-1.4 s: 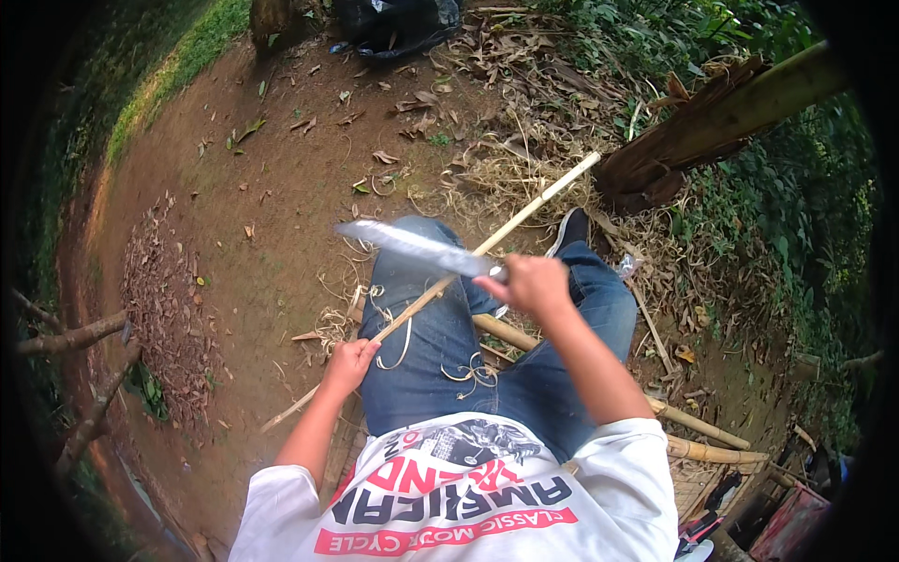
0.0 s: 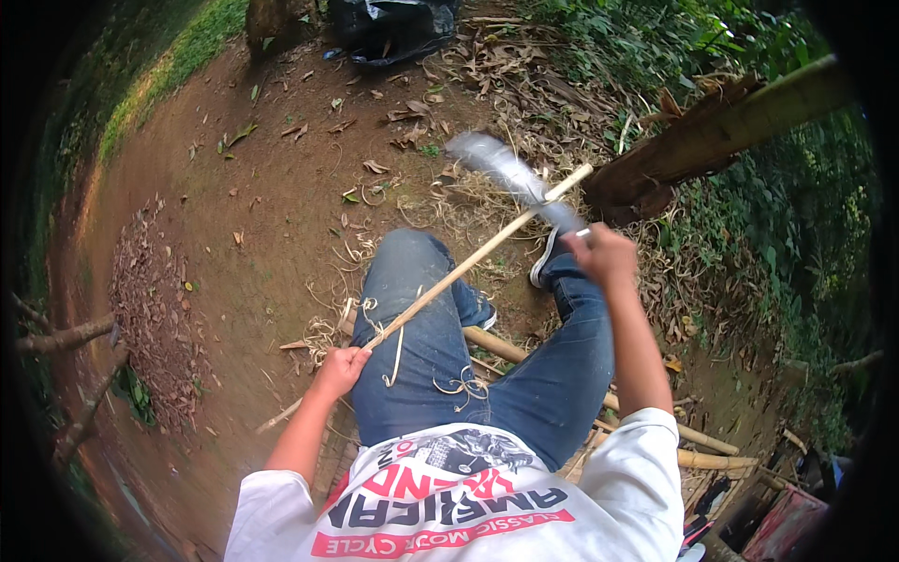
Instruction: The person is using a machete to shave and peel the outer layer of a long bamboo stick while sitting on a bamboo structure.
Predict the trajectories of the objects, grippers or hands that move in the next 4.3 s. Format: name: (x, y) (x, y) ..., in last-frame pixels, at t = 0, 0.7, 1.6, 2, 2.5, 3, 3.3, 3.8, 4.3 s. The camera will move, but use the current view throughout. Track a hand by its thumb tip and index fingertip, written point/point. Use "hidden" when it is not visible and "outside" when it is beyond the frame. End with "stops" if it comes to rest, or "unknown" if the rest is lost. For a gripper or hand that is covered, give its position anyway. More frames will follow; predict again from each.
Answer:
machete: (520, 181) (579, 167) (555, 232) (599, 244) (578, 238) (406, 273) (463, 252) (413, 263) (475, 222)
long thin bamboo stick: (428, 296) (434, 303) (440, 280) (435, 280) (419, 305) (411, 327) (406, 329) (412, 322) (412, 322)
right hand: (557, 242)/(588, 251) (599, 219)/(625, 236) (584, 274)/(608, 294) (591, 295)/(573, 322) (568, 303)/(549, 331) (449, 315)/(478, 321) (502, 291)/(527, 301) (463, 303)/(491, 314) (499, 273)/(522, 293)

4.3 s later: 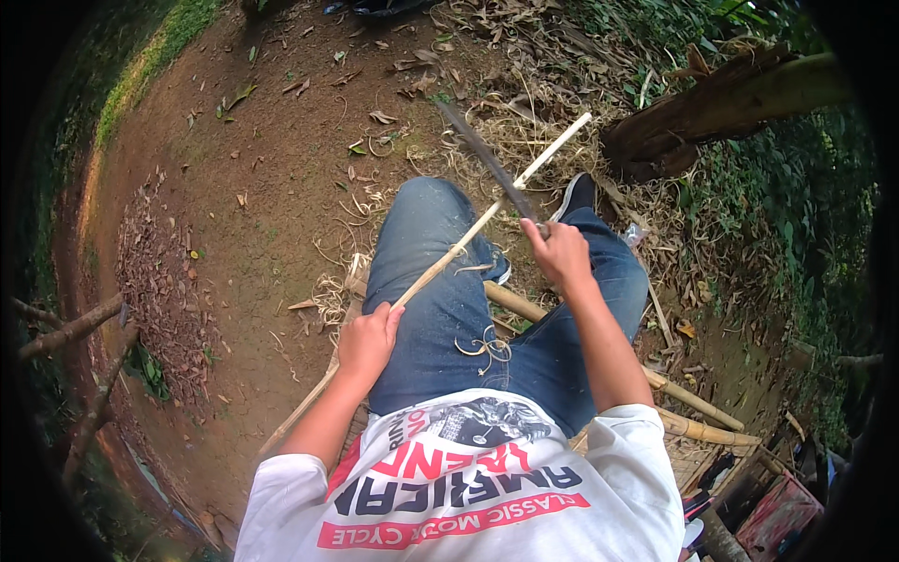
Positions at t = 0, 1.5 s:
machete: (494, 169) (533, 164)
right hand: (521, 224)/(544, 246) (560, 215)/(585, 228)

